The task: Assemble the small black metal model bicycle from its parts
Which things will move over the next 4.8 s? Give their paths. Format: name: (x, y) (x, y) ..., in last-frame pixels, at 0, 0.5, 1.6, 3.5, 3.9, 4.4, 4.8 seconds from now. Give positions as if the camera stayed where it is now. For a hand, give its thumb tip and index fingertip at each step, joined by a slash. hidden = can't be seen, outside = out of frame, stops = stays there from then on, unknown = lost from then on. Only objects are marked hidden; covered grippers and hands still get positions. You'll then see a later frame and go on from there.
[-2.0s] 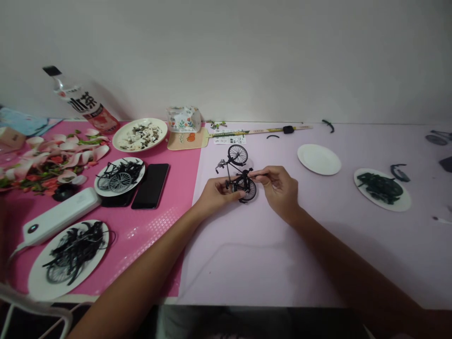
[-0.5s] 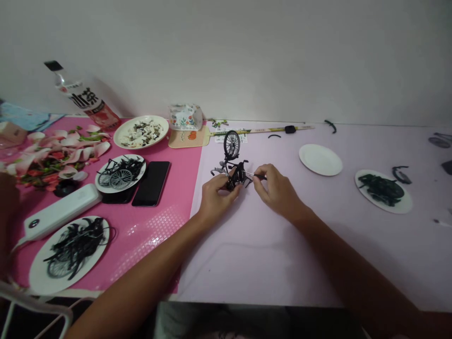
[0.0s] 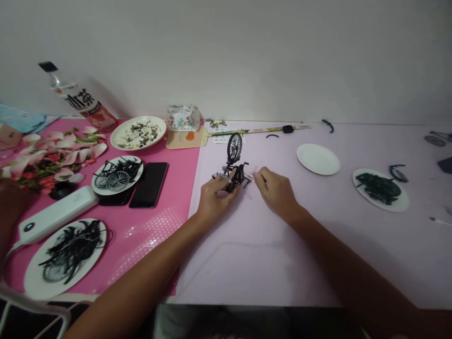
small black model bicycle: (234, 165) (232, 164) (221, 160) (217, 160) (217, 160) (220, 162) (224, 162)
thin silver metal rod: (250, 176) (249, 176) hidden hidden (284, 147) (271, 160) (243, 180)
left hand: (238, 187)/(240, 178) (238, 186)/(240, 182) (235, 180)/(227, 165) (232, 176)/(225, 173) (232, 177)/(224, 174) (234, 179)/(227, 175) (239, 182)/(231, 177)
right hand: (253, 176)/(258, 184) (250, 177)/(257, 182) (256, 171)/(255, 174) unknown

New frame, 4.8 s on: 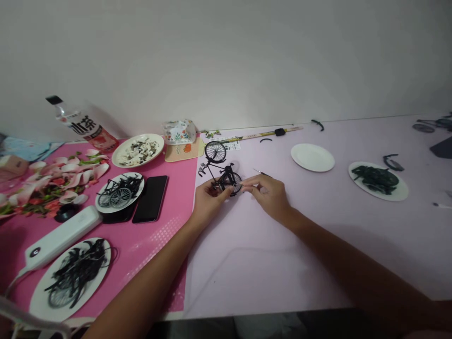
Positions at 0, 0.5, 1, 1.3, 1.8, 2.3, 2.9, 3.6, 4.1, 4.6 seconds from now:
right hand: (241, 187)/(242, 189) (244, 188)/(241, 193) (242, 189)/(240, 194) (241, 188)/(243, 191) (244, 186)/(243, 189) (243, 187)/(243, 189) (244, 185)/(253, 195) (245, 184)/(254, 198) (247, 188)/(253, 196) (245, 184)/(258, 198)

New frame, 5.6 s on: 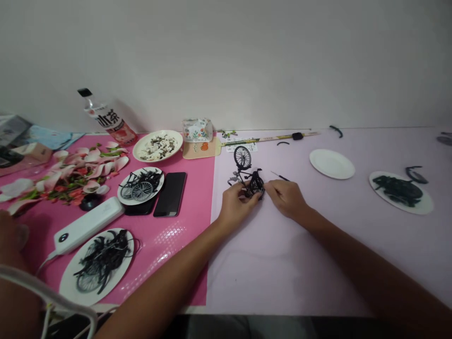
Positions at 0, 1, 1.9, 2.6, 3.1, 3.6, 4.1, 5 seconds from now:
thin silver metal rod: hidden hidden hidden hidden (263, 183) (260, 185) (259, 186) (255, 190)
left hand: (260, 193)/(255, 183) (258, 192)/(253, 183) (258, 191)/(252, 182) (258, 191)/(252, 181) (257, 190)/(251, 181) (254, 188)/(248, 178) (253, 192)/(251, 183) (251, 193)/(249, 185)
right hand: (264, 185)/(275, 198) (263, 184)/(273, 195) (266, 184)/(277, 197) (267, 184)/(272, 197) (266, 184)/(271, 196) (264, 188)/(265, 190) (262, 188)/(262, 192) (259, 192)/(259, 194)

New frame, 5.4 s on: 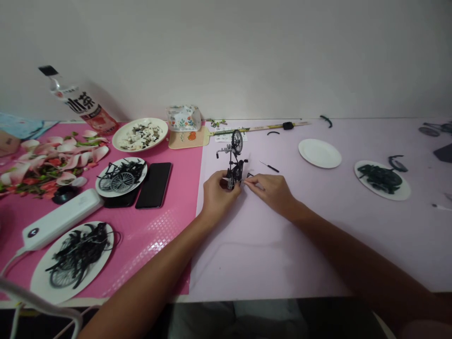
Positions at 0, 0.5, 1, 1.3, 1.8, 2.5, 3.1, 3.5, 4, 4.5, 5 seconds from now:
small black model bicycle: (235, 161) (237, 160) (239, 160) (238, 160) (234, 160) (236, 161) (240, 159) (237, 157) (242, 159) (245, 164) (243, 163)
thin silver metal rod: (243, 181) (244, 180) (243, 180) (242, 181) (244, 182) (244, 182) (244, 181) (248, 180) (252, 179) hidden hidden
left hand: (238, 185)/(236, 179) (238, 186)/(237, 178) (241, 186)/(238, 177) (242, 186)/(237, 178) (244, 185)/(235, 179) (244, 189)/(236, 181) (244, 188)/(237, 180) (246, 186)/(239, 178) (254, 191)/(244, 177) (247, 186)/(247, 177) (245, 184)/(245, 180)
right hand: (247, 183)/(246, 185) (247, 182)/(247, 185) (246, 183)/(248, 185) (246, 183)/(248, 185) (246, 183)/(248, 185) (247, 185)/(246, 185) (247, 183)/(247, 184) (251, 180)/(246, 180) (255, 174)/(255, 179) (254, 175)/(256, 179) (250, 177)/(255, 178)

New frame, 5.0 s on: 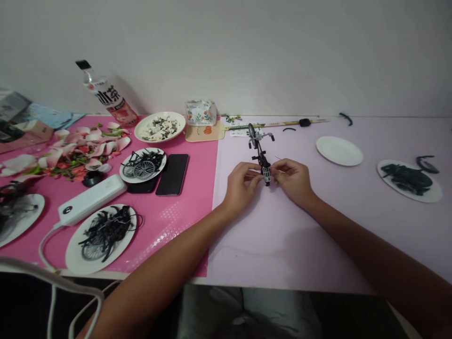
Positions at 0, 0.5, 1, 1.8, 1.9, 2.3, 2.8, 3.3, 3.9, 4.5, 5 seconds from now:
small black model bicycle: (261, 155) (256, 155) (254, 151) (246, 149) (245, 149) (246, 150) (240, 149) (244, 149) (242, 148) (259, 154) (262, 156)
short silver metal pin: hidden hidden hidden hidden hidden hidden (287, 174) (287, 174) (276, 167) (273, 169) (273, 168)
left hand: (261, 176)/(262, 172) (258, 173)/(257, 167) (256, 173)/(262, 164) (259, 161)/(257, 169) (258, 161)/(257, 167) (259, 162)/(256, 168) (255, 160)/(250, 167) (256, 162)/(251, 172) (256, 164)/(249, 173) (265, 172)/(258, 181) (265, 174)/(260, 179)
right hand: (267, 169)/(271, 172) (269, 169)/(263, 169) (263, 168)/(261, 168) (263, 170)/(260, 170) (266, 166)/(263, 168) (268, 164)/(265, 167) (301, 143)/(298, 147) (287, 169)/(283, 171) (276, 170)/(277, 168) (270, 171)/(279, 160) (269, 169)/(280, 160)

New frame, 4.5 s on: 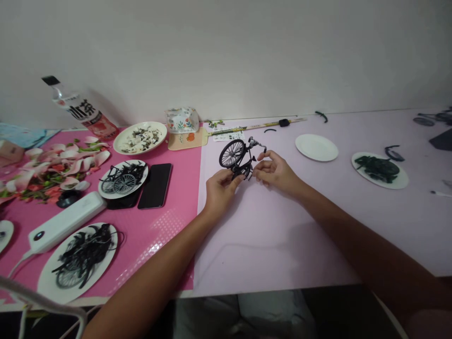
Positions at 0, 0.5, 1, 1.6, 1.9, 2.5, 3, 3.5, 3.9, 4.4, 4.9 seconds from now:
small black model bicycle: (239, 158) (242, 160) (229, 159) (226, 158) (225, 158) (222, 157) (223, 157) (216, 154) stops
left hand: (245, 176)/(240, 185) (246, 177)/(242, 182) (244, 174)/(236, 181) (243, 174)/(233, 181) (242, 174)/(231, 182) (240, 173)/(233, 176) (244, 172)/(237, 176) (237, 165)/(223, 178) (232, 162)/(216, 178) (233, 163)/(219, 177) (233, 163)/(221, 178)
right hand: (251, 173)/(260, 162) (251, 172)/(261, 162) (247, 170)/(257, 164) (248, 170)/(257, 162) (247, 170)/(250, 164) (246, 170)/(245, 163) (248, 168)/(249, 167) (260, 155)/(262, 152) (285, 135)/(281, 144) (265, 166)/(261, 169) (260, 172)/(251, 169)

